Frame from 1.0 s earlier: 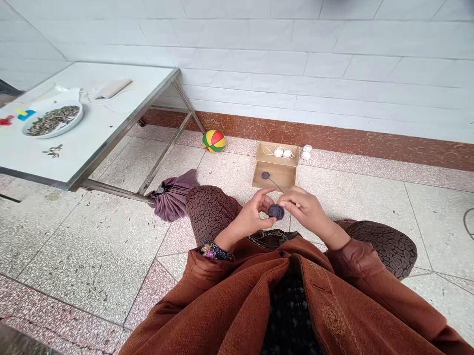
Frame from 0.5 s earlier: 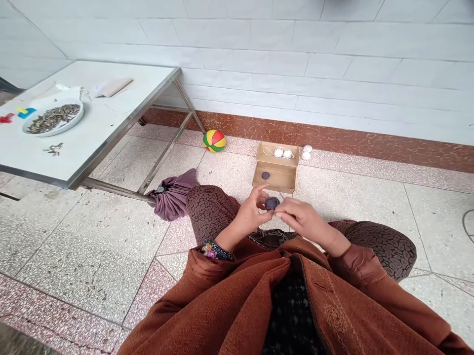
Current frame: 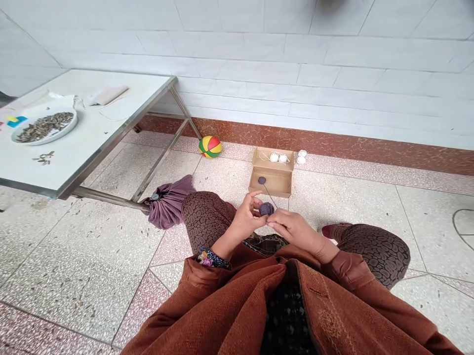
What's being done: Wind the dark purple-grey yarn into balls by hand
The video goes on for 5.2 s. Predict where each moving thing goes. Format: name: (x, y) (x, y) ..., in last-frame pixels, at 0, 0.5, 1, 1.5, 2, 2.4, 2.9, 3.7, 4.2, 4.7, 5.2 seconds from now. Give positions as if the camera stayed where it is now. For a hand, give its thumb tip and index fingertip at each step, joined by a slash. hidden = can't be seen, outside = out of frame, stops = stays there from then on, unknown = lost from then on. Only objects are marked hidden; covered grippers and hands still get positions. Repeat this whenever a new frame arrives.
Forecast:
dark purple-grey yarn ball: (267, 209) (264, 206) (270, 209) (272, 207) (278, 221) (267, 207) (272, 211) (268, 185) (283, 187) (276, 197) (272, 193)
left hand: (269, 218)/(262, 192) (269, 212)/(262, 194) (272, 215)/(273, 202) (272, 210)/(274, 196) (279, 226)/(279, 199) (271, 213)/(270, 200) (276, 220)/(274, 201) (272, 192)/(270, 178) (285, 197)/(282, 163) (280, 206)/(274, 182) (278, 197)/(275, 182)
right hand: (270, 224)/(268, 228) (268, 227)/(266, 230) (274, 216)/(274, 221) (277, 218)/(276, 223) (280, 209)/(280, 212) (273, 221)/(271, 225) (275, 204)/(273, 209) (270, 198)/(270, 205) (284, 173)/(283, 178) (278, 191)/(279, 196) (280, 208)/(275, 209)

